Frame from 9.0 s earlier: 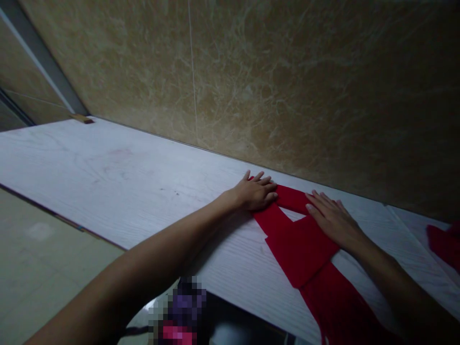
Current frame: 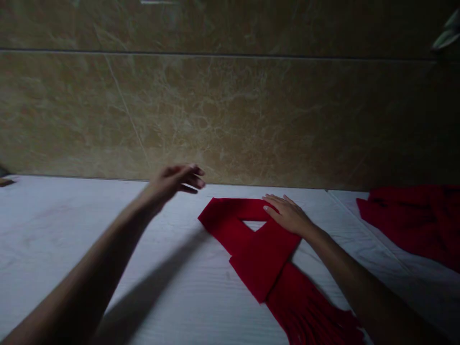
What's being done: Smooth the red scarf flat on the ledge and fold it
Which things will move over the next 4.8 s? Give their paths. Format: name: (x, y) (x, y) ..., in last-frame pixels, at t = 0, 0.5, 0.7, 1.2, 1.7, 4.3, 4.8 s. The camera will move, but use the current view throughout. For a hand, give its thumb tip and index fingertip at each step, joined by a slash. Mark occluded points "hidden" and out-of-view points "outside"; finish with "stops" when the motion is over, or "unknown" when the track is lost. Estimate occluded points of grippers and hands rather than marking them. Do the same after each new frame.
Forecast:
right hand: (265, 207)/(260, 199) (271, 203)/(266, 199) (290, 194)/(289, 200) (287, 194)/(290, 207) (289, 194)/(295, 208) unknown

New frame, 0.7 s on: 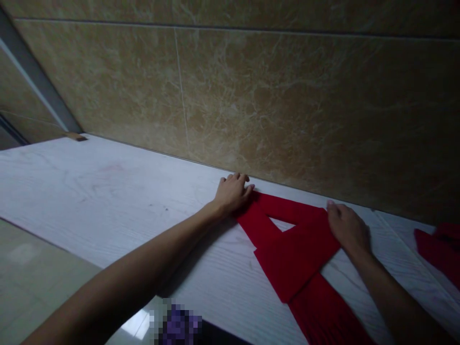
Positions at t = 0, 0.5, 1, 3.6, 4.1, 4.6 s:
left hand: (254, 188)/(248, 184) (255, 185)/(245, 192) (252, 177)/(244, 193) stops
right hand: (328, 203)/(323, 210) (325, 203)/(324, 217) (329, 203)/(332, 220) unknown

